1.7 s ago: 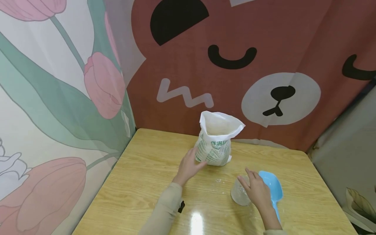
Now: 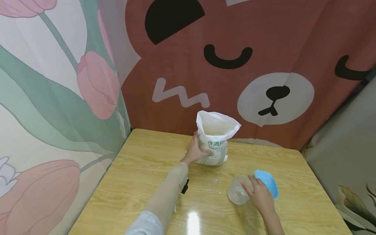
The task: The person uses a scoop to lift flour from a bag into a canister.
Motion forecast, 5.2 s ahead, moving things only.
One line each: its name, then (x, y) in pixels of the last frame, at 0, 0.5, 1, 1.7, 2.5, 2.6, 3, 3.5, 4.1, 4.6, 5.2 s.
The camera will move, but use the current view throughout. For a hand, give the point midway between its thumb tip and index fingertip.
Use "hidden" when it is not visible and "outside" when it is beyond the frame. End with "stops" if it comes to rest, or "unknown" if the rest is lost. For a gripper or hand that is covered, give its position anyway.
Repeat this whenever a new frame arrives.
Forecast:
light blue plastic scoop: (269, 187) (269, 187) (269, 187) (269, 187) (267, 192) (267, 192) (263, 187) (264, 174) (262, 153) (258, 139) (249, 129)
right hand: (247, 179) (249, 181) (251, 183) (270, 205) (269, 213) (269, 213) (271, 207) (271, 194) (269, 169) (265, 154) (257, 144)

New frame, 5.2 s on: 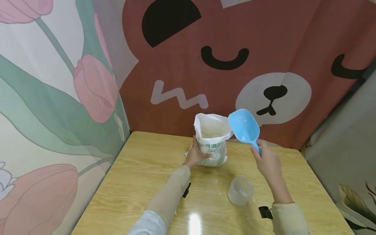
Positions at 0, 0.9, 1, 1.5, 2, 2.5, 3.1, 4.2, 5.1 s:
light blue plastic scoop: (247, 130) (227, 122) (226, 122) (219, 126) (217, 129) (218, 130) (213, 131) (210, 135) (212, 134)
right hand: (256, 145) (240, 136) (239, 136) (232, 136) (229, 140) (229, 137) (223, 135) (219, 139) (223, 140)

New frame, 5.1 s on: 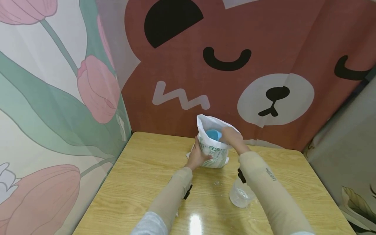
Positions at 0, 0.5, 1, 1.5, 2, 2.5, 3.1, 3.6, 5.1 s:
light blue plastic scoop: (214, 135) (217, 135) (219, 134) (220, 134) (219, 135) (220, 134) (219, 132) (220, 133) (224, 133)
right hand: (225, 141) (226, 140) (229, 140) (231, 139) (229, 140) (230, 139) (229, 139) (233, 138) (237, 138)

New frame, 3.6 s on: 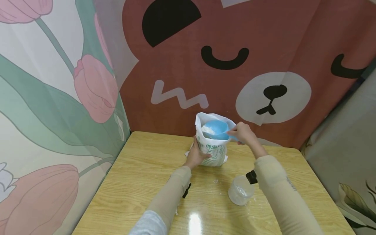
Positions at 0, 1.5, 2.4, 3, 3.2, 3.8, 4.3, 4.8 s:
light blue plastic scoop: (219, 131) (223, 131) (227, 130) (236, 130) (242, 131) (253, 137) (257, 146) (260, 156)
right hand: (231, 137) (235, 137) (241, 135) (250, 134) (256, 136) (269, 143) (271, 154) (274, 164)

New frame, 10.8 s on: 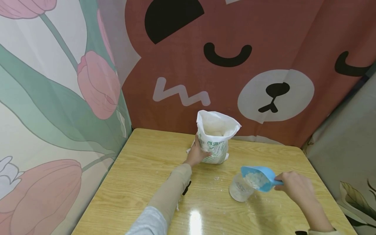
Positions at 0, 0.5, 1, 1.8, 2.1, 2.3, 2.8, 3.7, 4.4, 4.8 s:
light blue plastic scoop: (262, 180) (261, 179) (260, 178) (259, 176) (259, 176) (259, 176) (260, 175) (259, 176) (258, 172) (259, 171)
right hand: (276, 188) (275, 187) (278, 188) (274, 184) (274, 184) (273, 184) (274, 184) (275, 184) (274, 180) (275, 180)

